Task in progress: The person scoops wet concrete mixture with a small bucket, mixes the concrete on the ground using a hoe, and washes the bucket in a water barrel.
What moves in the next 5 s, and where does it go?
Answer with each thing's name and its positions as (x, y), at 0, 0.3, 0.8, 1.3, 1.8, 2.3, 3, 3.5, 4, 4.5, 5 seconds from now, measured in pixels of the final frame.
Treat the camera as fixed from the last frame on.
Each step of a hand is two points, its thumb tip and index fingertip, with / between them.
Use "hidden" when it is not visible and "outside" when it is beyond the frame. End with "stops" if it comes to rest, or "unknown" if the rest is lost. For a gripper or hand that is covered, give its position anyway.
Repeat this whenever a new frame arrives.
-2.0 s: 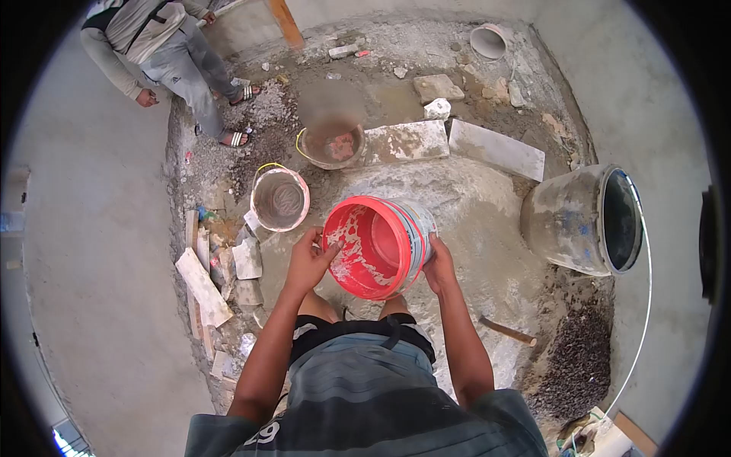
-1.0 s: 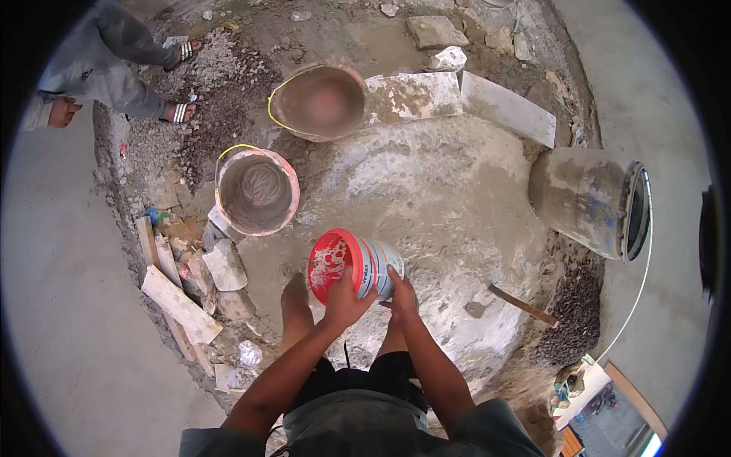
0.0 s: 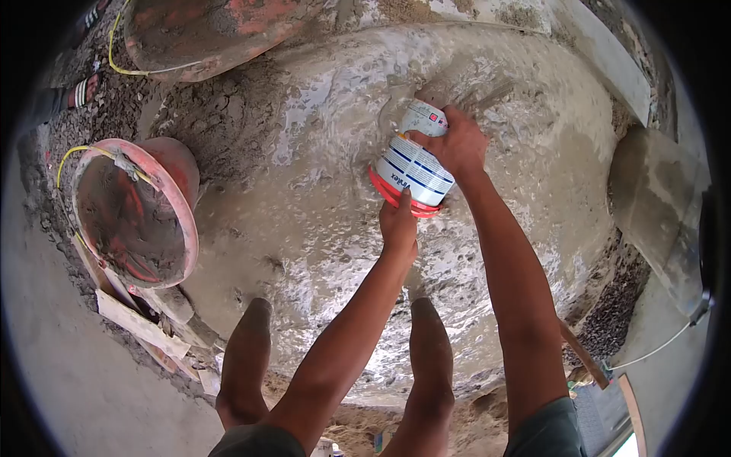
small white paint bucket with red rim: (416, 158) (386, 219) (359, 292) (239, 323) (132, 280) (96, 308) (582, 170) (514, 190) (438, 241) (427, 302) (393, 314)
left hand: (406, 189)/(409, 182) (381, 248)/(380, 241) (360, 350)/(348, 346) (192, 424)/(176, 413) (70, 274)/(83, 277) (87, 283)/(105, 263) (558, 171)/(557, 170) (489, 202)/(493, 203) (428, 262)/(423, 259) (437, 358)/(431, 354) outside
right hand: (414, 137)/(442, 120) (382, 195)/(411, 181) (408, 231)/(381, 246) (316, 260)/(285, 265) (205, 251)/(204, 235) (94, 375)/(80, 317) (600, 159)/(613, 153) (524, 173)/(538, 156) (453, 221)/(456, 213) (460, 260)/(429, 265) (445, 240)/(398, 205)

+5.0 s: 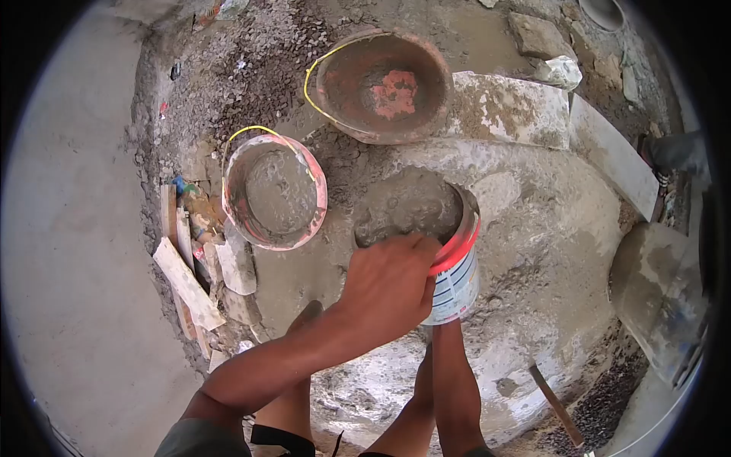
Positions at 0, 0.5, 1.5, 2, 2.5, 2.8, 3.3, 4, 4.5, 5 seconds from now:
small white paint bucket with red rim: (440, 257) (420, 114) (456, 303) (444, 300) (476, 296) (564, 273) (634, 190) (631, 167) stops
hoe with wooden handle: (555, 404) (555, 404) (555, 404) (555, 404) (553, 413) (508, 419) (506, 408) (507, 408) (497, 407) (572, 348)
left hand: (423, 277)/(430, 255) (360, 66)/(368, 68) (419, 300)/(421, 298) (411, 318)/(414, 317) (509, 308)/(498, 312) (601, 278)/(594, 278) (667, 203)/(663, 202) (646, 206)/(645, 197) (618, 280)/(630, 267) (548, 358)/(546, 347)
right hand: (465, 255)/(446, 236) (459, 133)/(461, 142) (498, 291)/(506, 290) (493, 308)/(499, 308) (551, 419)/(555, 419) (501, 422)/(497, 427) (496, 414)/(494, 419) (498, 416)/(497, 421) (512, 391)/(509, 396) (584, 338)/(580, 339)

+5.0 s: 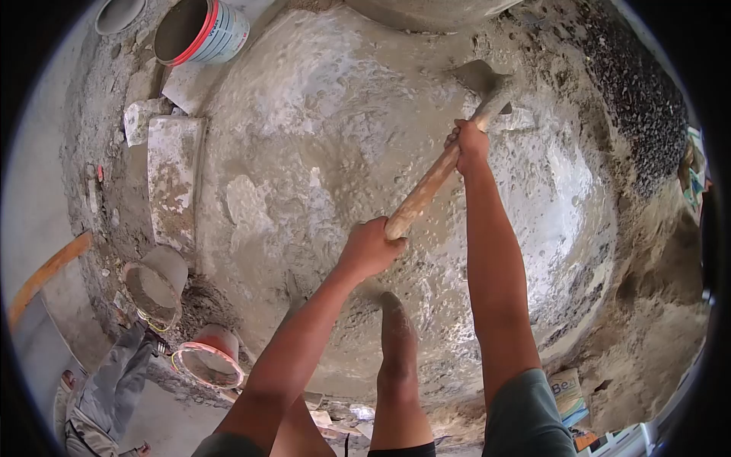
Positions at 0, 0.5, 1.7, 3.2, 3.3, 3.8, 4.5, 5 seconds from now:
hoe with wooden handle: (443, 166) (363, 286) (316, 151) (257, 225) (277, 242) (377, 250) (319, 310) (302, 216)
left hand: (402, 243)/(388, 235) (345, 401)/(335, 393) (271, 221)/(268, 214) (293, 305)/(290, 311) (329, 324)/(324, 328) (379, 342)/(374, 334) (302, 395)/(298, 392) (295, 305)/(290, 302)
right hand: (457, 120)/(457, 127) (349, 270)/(355, 272) (337, 110)/(338, 112) (246, 202)/(249, 207) (263, 227)/(267, 228) (356, 219)/(364, 217) (322, 281)/(322, 283) (300, 166)/(303, 169)

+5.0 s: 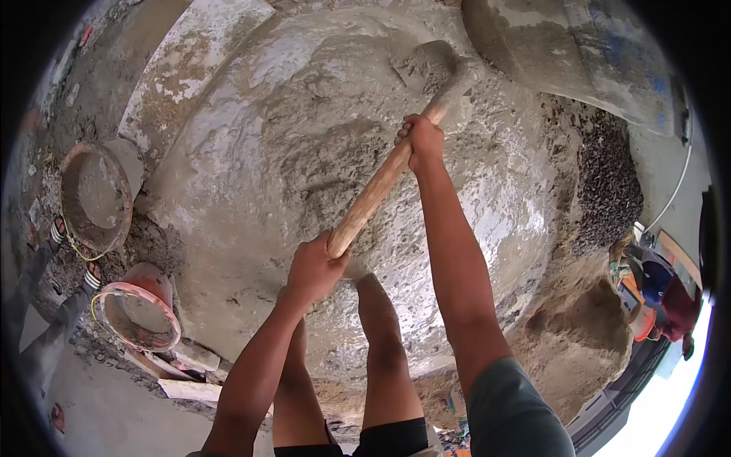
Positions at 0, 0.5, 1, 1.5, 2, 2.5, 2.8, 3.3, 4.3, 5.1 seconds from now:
hoe with wooden handle: (394, 163) (319, 298) (458, 190) (341, 279) (328, 315) (534, 169) (512, 189) (435, 228) (447, 208) (518, 201)
left hand: (349, 255)/(337, 251) (287, 408)/(276, 401) (412, 253)/(404, 247) (285, 366)/(272, 354) (219, 346)/(216, 338) (498, 196)/(493, 190) (483, 241)/(478, 236) (392, 313)/(386, 306) (424, 302)/(418, 301) (494, 244)/(486, 239)
right hand: (406, 117)/(407, 121) (308, 288)/(310, 291) (470, 158)/(467, 160) (344, 250)/(341, 253) (331, 303)/(338, 305) (549, 147)/(548, 151) (515, 163)/(516, 166) (433, 203)/(433, 207) (440, 185)/(440, 188) (527, 174)/(523, 176)

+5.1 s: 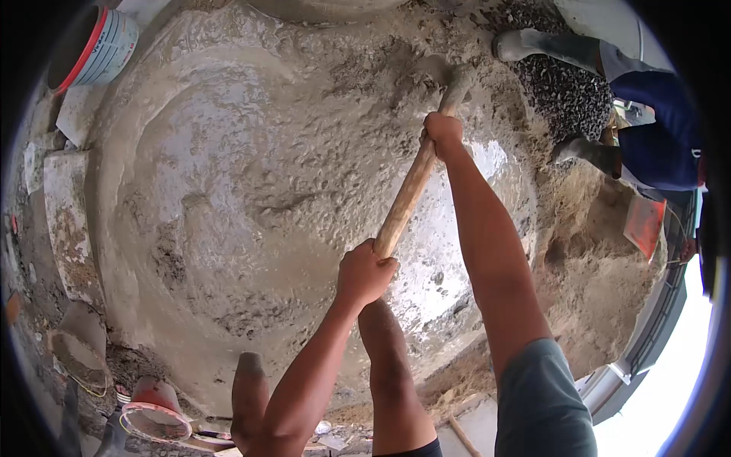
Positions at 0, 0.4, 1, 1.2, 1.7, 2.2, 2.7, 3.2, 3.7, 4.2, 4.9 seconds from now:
hoe with wooden handle: (420, 169) (320, 243) (279, 296) (276, 295) (274, 305) (275, 305) (318, 349) (380, 140) (258, 326) (336, 321) (319, 307)
left hand: (389, 259)/(380, 254) (308, 365)/(305, 366) (266, 402)/(259, 399) (264, 399)/(258, 397) (267, 400)/(259, 392) (264, 400)/(257, 397) (260, 395)/(253, 392) (345, 242)/(335, 239) (268, 432)/(259, 427) (267, 392)/(260, 385) (307, 398)/(299, 390)
right hand: (431, 120)/(429, 124) (321, 191)/(332, 192) (329, 195)/(342, 179) (352, 136)/(356, 145) (380, 105)/(389, 102) (273, 255)/(310, 223) (280, 353)/(285, 354) (381, 104)/(381, 108) (251, 302)/(251, 306) (307, 333)/(314, 325) (321, 254)/(325, 259)

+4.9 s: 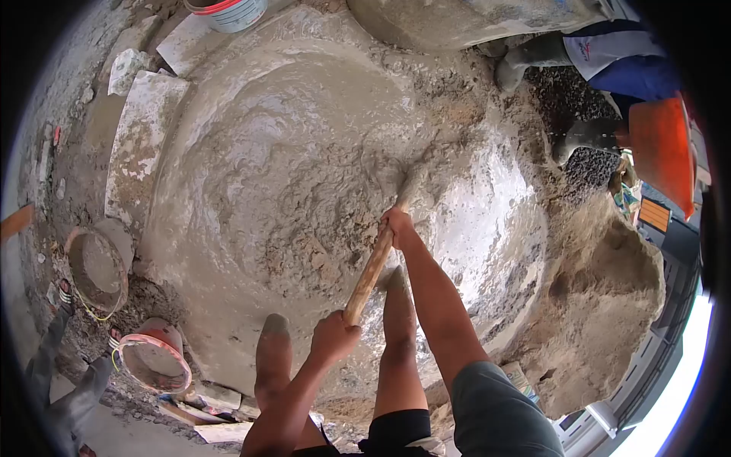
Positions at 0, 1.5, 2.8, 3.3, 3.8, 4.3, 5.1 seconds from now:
hoe with wooden handle: (380, 249) (410, 415) (460, 395) (363, 429) (291, 453) (288, 454) outside
left hand: (356, 326)/(347, 321) (147, 398)/(147, 400) (123, 397)/(121, 402) (131, 266)/(123, 269) (168, 215)/(161, 216) (260, 303)/(249, 292) (366, 308)/(353, 299)
right hand: (383, 215)/(386, 219) (407, 442)/(409, 439) (445, 424)/(447, 415) (343, 455)/(341, 455) outside outside outside

